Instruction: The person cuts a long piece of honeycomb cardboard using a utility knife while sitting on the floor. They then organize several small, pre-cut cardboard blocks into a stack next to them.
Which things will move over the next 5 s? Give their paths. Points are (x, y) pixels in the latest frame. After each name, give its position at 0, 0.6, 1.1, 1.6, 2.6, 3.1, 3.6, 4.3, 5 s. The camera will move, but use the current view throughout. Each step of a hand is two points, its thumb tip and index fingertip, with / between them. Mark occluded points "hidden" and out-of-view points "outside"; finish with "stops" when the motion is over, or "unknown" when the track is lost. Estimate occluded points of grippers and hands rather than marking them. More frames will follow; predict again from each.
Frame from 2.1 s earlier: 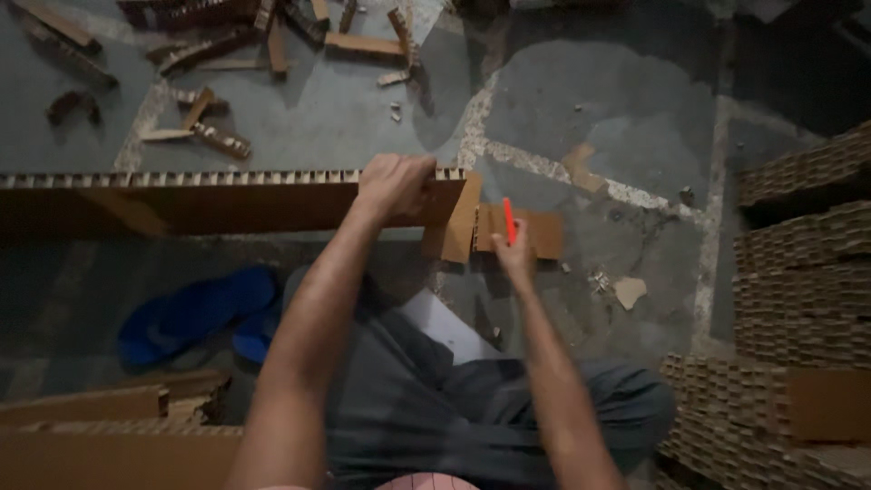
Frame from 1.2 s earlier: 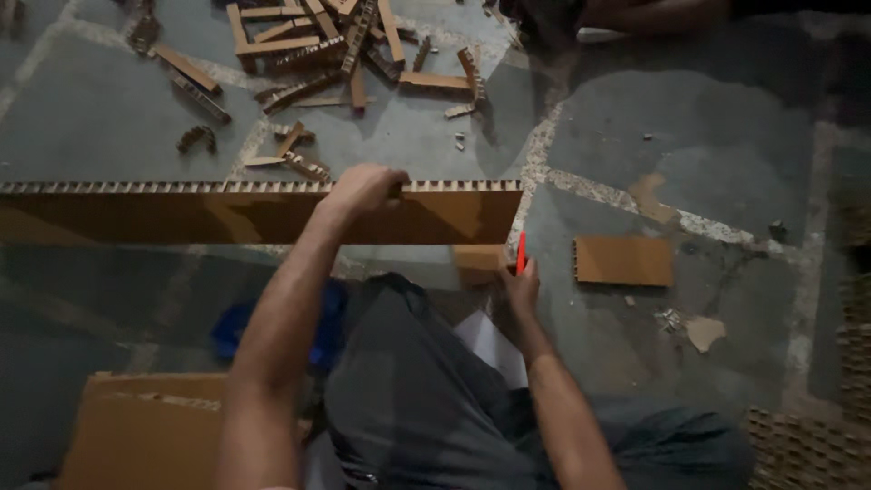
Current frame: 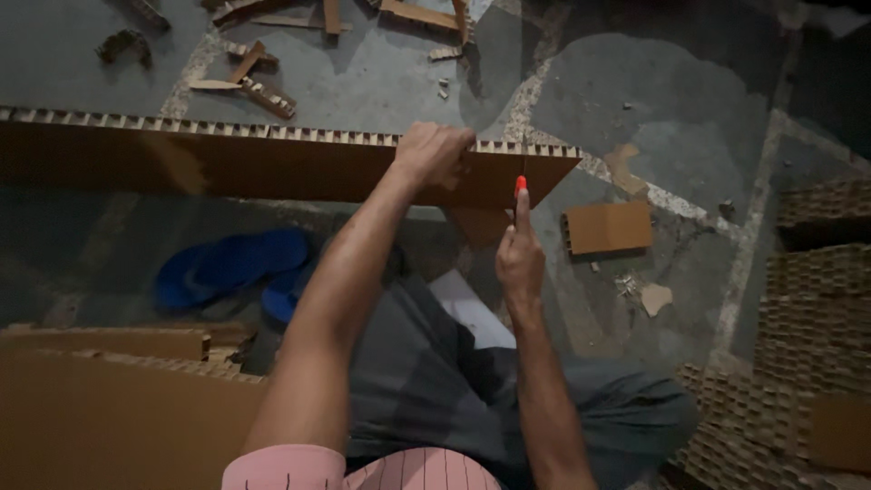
orange utility knife: (521, 191) (480, 238) (600, 240) (510, 193) (504, 237) (553, 230) (515, 187) (474, 227) (520, 203)
long honeycomb cardboard panel: (283, 162) (253, 160) (270, 154) (281, 162) (257, 166) (267, 159) (284, 157) (250, 154) (274, 167)
small cardboard block: hidden (540, 176) (693, 181) stops
small cardboard block: hidden hidden hidden hidden (541, 153) (581, 137) stops
small cardboard block: hidden hidden hidden hidden hidden hidden hidden (534, 169) (629, 277)
left hand: (458, 175)/(460, 150) (457, 163)/(464, 140) (442, 161)/(442, 140) (461, 175)/(463, 149) (469, 167)/(470, 145) (459, 174)/(459, 148) (461, 167)/(466, 142) stops
right hand: (511, 226)/(528, 188) (479, 233)/(497, 195) (576, 257)/(616, 231) (498, 228)/(519, 190) (498, 247)/(513, 212) (539, 241)/(573, 215) (501, 221)/(522, 182) (478, 247)/(488, 239) (508, 232)/(533, 194)

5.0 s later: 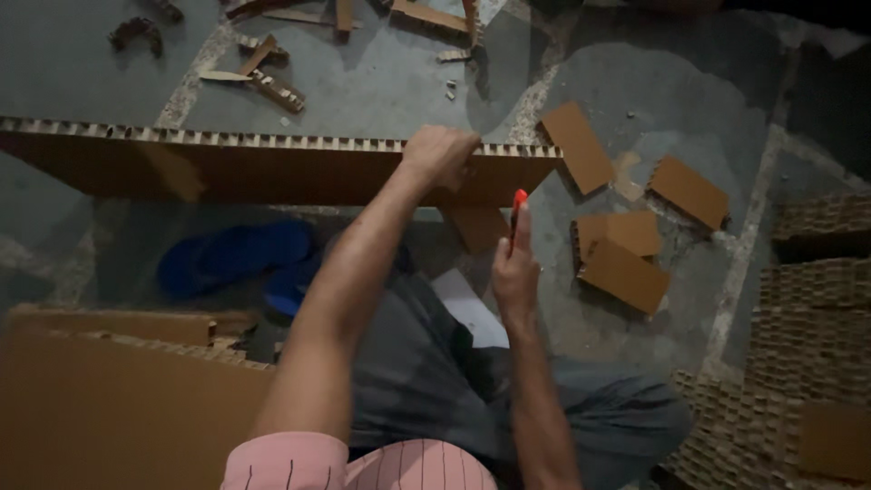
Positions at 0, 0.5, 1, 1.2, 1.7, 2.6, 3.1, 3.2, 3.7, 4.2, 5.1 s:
orange utility knife: (519, 208) (505, 187) (482, 241) (473, 249) (484, 244) (511, 196) (509, 191) (487, 223) (566, 250) (516, 205) (509, 190)
long honeycomb cardboard panel: (279, 167) (282, 167) (283, 164) (279, 171) (250, 178) (324, 169) (324, 168) (317, 165) (301, 166) (350, 168) (352, 168)
small cardboard block: hidden hidden hidden (527, 177) (525, 198) (598, 290) stops
small cardboard block: hidden hidden hidden hidden hidden hidden hidden hidden (643, 182) (708, 195) (708, 195)
left hand: (466, 172)/(466, 153) (463, 172)/(468, 146) (467, 160)/(473, 141) (463, 177)/(467, 161) (459, 188)/(462, 158) (460, 173)/(467, 150) (470, 165)/(473, 145) (462, 163)/(471, 145) (425, 156)/(434, 141) (461, 174)/(466, 147) (462, 166)/(469, 144)
right hand: (506, 237)/(531, 200) (495, 225)/(515, 185) (462, 253)/(487, 216) (465, 271)/(483, 240) (480, 253)/(485, 231) (499, 231)/(520, 192) (491, 228)/(513, 196) (470, 235)/(491, 203) (547, 255)/(577, 231) (506, 234)/(530, 198) (499, 223)/(520, 184)

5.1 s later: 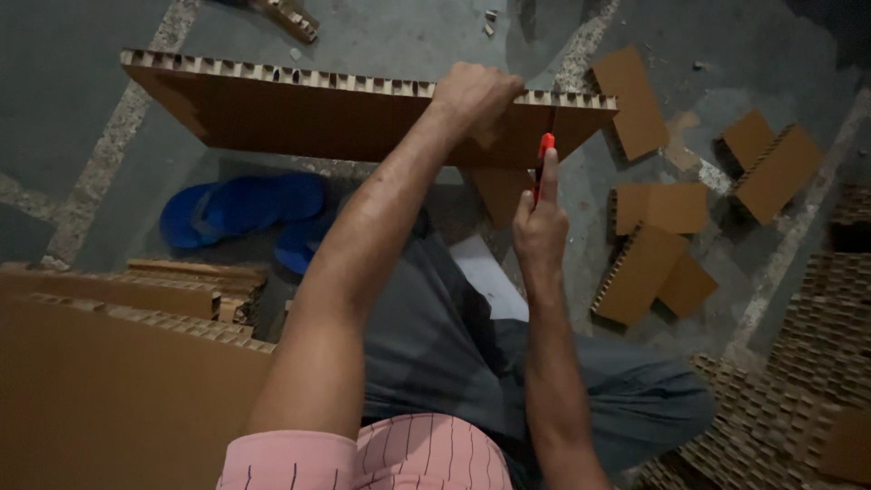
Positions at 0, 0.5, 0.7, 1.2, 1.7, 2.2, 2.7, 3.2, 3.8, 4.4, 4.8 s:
orange utility knife: (544, 155) (536, 159) (494, 219) (595, 221) (564, 181) (556, 162) (514, 218) (619, 238) (546, 167) (546, 155) (495, 224)
long honeycomb cardboard panel: (367, 117) (368, 121) (339, 117) (399, 134) (424, 124) (423, 127) (413, 137) (439, 139) (448, 131) (459, 131) (411, 134)
small cardboard block: hidden hidden (567, 135) (664, 207) (685, 218) stops
left hand: (492, 123)/(503, 97) (495, 125)/(505, 99) (485, 125)/(506, 93) (547, 130)/(549, 106) (493, 136)/(500, 110) (488, 138)/(502, 106) (490, 140)/(497, 116) (524, 127)/(535, 112) (488, 139)/(500, 109) (486, 134)/(506, 107) (492, 118)/(511, 92)
right hand: (529, 192)/(559, 150) (498, 196)/(538, 152) (490, 203)/(501, 179) (569, 235)/(612, 210) (544, 210)/(581, 171) (538, 200)/(567, 157) (493, 198)/(525, 162) (588, 245)/(635, 231) (528, 205)/(558, 161) (530, 193)/(559, 148) (491, 216)/(507, 183)

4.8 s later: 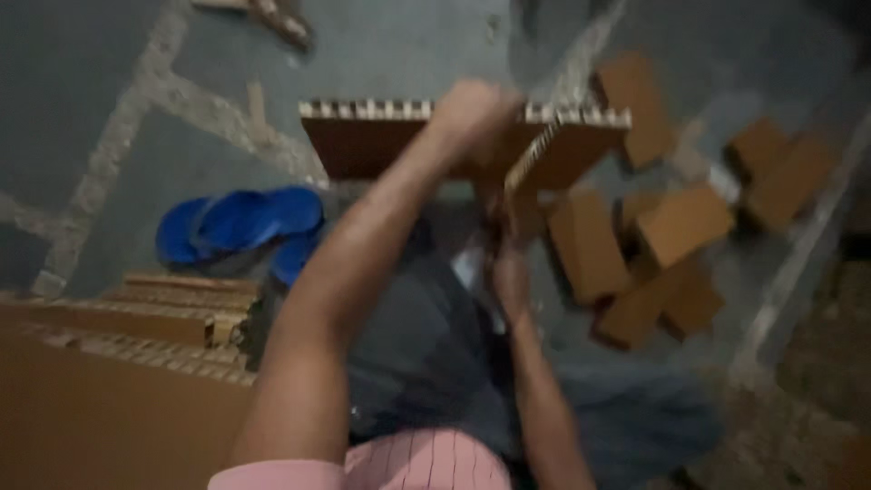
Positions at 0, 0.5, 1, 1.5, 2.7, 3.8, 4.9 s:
orange utility knife: (497, 231) (604, 239) (552, 183) (552, 158) (606, 233) (562, 158) (490, 182)
long honeycomb cardboard panel: (408, 142) (507, 143) (505, 139) (504, 137) (523, 155) (546, 140) (435, 107)
small cardboard block: (568, 150) (676, 122) stops
small cardboard block: hidden hidden hidden hidden (741, 130) (759, 124) (759, 124)
left hand: (492, 124)/(512, 96) (534, 129)/(545, 111) (517, 121)/(522, 114) (516, 118)/(519, 113) (548, 162)/(533, 131) (492, 127)/(512, 106) (379, 85)/(374, 70)
right hand: (492, 223)/(509, 190) (580, 252)/(624, 229) (534, 218)/(565, 177) (532, 196)/(559, 157) (580, 245)/(625, 219) (544, 201)/(573, 153) (500, 197)/(501, 177)

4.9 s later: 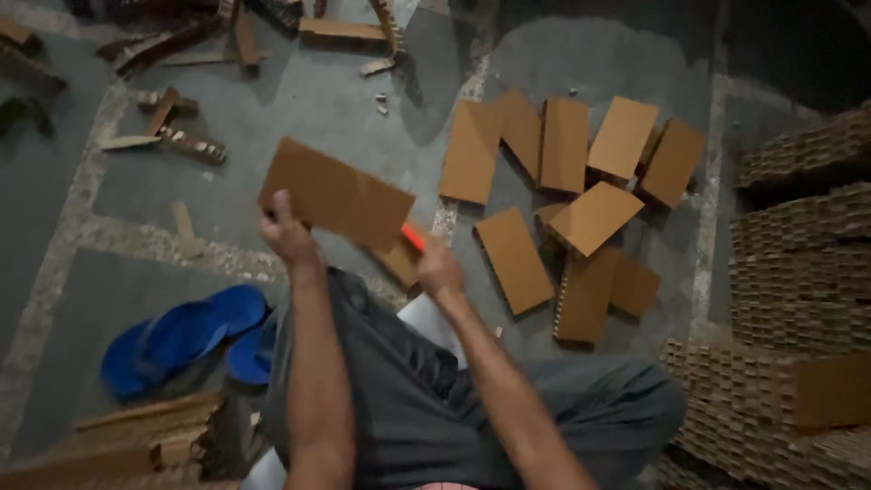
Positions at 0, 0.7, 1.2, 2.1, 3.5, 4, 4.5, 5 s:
orange utility knife: (414, 238) (415, 276) stops
long honeycomb cardboard panel: (338, 193) (392, 170) (406, 138) (448, 153) (432, 149) stops
small cardboard block: hidden hidden hidden hidden (594, 197) (549, 213) (564, 163) (525, 174)
small cardboard block: (520, 129) (520, 129) (520, 129) (520, 129) (520, 129) (520, 129) (520, 129) (477, 128)
small cardboard block: (585, 297) (585, 297) (585, 297) (585, 297) (529, 211) (461, 182) stops
small cardboard block: (596, 218) (596, 218) (596, 218) (585, 200) (452, 173) stops
small cardboard block: (514, 260) (507, 251) (457, 149) (473, 144) (458, 134) stops
small cardboard block: (563, 144) (563, 144) (563, 144) (563, 144) (563, 144) (563, 144) (563, 144) (513, 153)
small cardboard block: (471, 151) (471, 151) (465, 156) (453, 165) (436, 158) stops
left hand: (279, 190)/(273, 177) (396, 172)/(374, 143) (412, 171)/(398, 138) (444, 203)/(437, 150) (450, 196)/(418, 150) (465, 208)/(435, 157) stops
right hand: (425, 250)/(421, 232) (502, 272)/(547, 249) (459, 165)/(490, 150) (579, 203)/(621, 195) (522, 218)/(542, 192) (564, 210)/(568, 186) (569, 170)/(578, 160) (509, 178)/(544, 151)

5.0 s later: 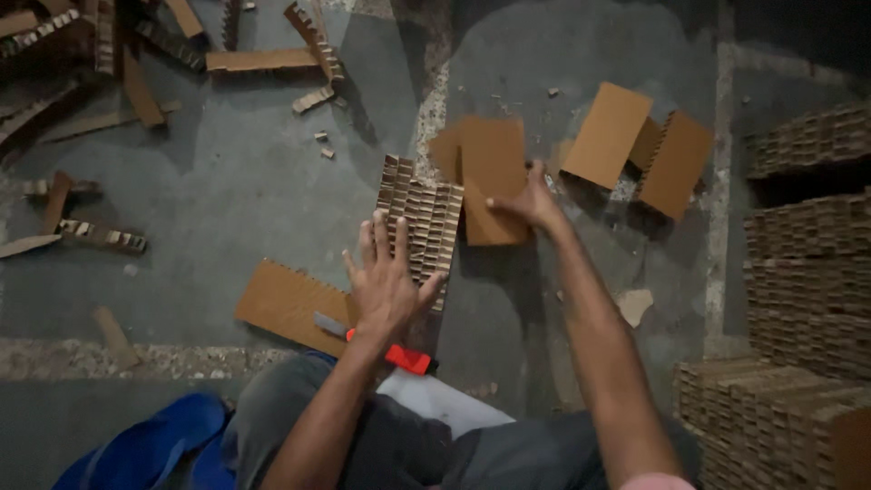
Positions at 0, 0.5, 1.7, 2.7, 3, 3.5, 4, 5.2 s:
long honeycomb cardboard panel: (386, 207) (370, 207) (377, 204) (377, 202) (382, 203) (378, 207) (366, 204) (410, 231)
small cardboard block: (507, 223) (456, 250) (456, 250) (456, 250) (456, 250) (456, 250) (456, 250) (498, 257)
small cardboard block: (448, 152) (471, 272) (471, 272) (471, 272) (471, 272) (471, 272) (471, 272) (514, 268)
small cardboard block: (449, 245) (449, 245) (449, 245) (449, 245) (449, 245) (449, 245) (449, 245) (482, 251)
small cardboard block: (437, 241) (437, 241) (437, 241) (437, 241) (437, 241) (437, 241) (437, 241) (469, 251)
small cardboard block: (675, 165) (675, 165) (675, 165) (634, 161) (618, 188) (504, 266) (517, 272) (555, 305)
small cardboard block: (423, 235) (423, 235) (423, 235) (423, 235) (423, 235) (423, 235) (423, 235) (454, 249)
small cardboard block: (411, 231) (397, 229) (402, 228) (402, 228) (407, 228) (405, 231) (403, 241) (439, 247)
small cardboard block: (494, 181) (513, 234) (513, 234) (513, 234) (513, 234) (513, 234) (498, 287) (544, 316)
small cardboard block: (607, 135) (607, 135) (581, 141) (604, 157) hidden hidden hidden hidden
small cardboard block: (400, 210) (385, 209) (391, 206) (391, 204) (396, 206) (392, 210) (384, 211) (424, 235)
left hand: (442, 275)/(398, 218) (450, 287)/(399, 222) (454, 289)/(407, 223) (452, 296)/(404, 230) (456, 290)/(409, 222) (450, 287)/(408, 216) (382, 224)/(336, 191) (422, 261)/(395, 256)
right hand: (492, 205)/(531, 163) (491, 248)/(508, 226) (592, 162)/(592, 163) (626, 189)/(665, 145) (613, 203)/(628, 195) (507, 269)/(514, 250) (510, 249)/(540, 241) (517, 271)/(519, 277)

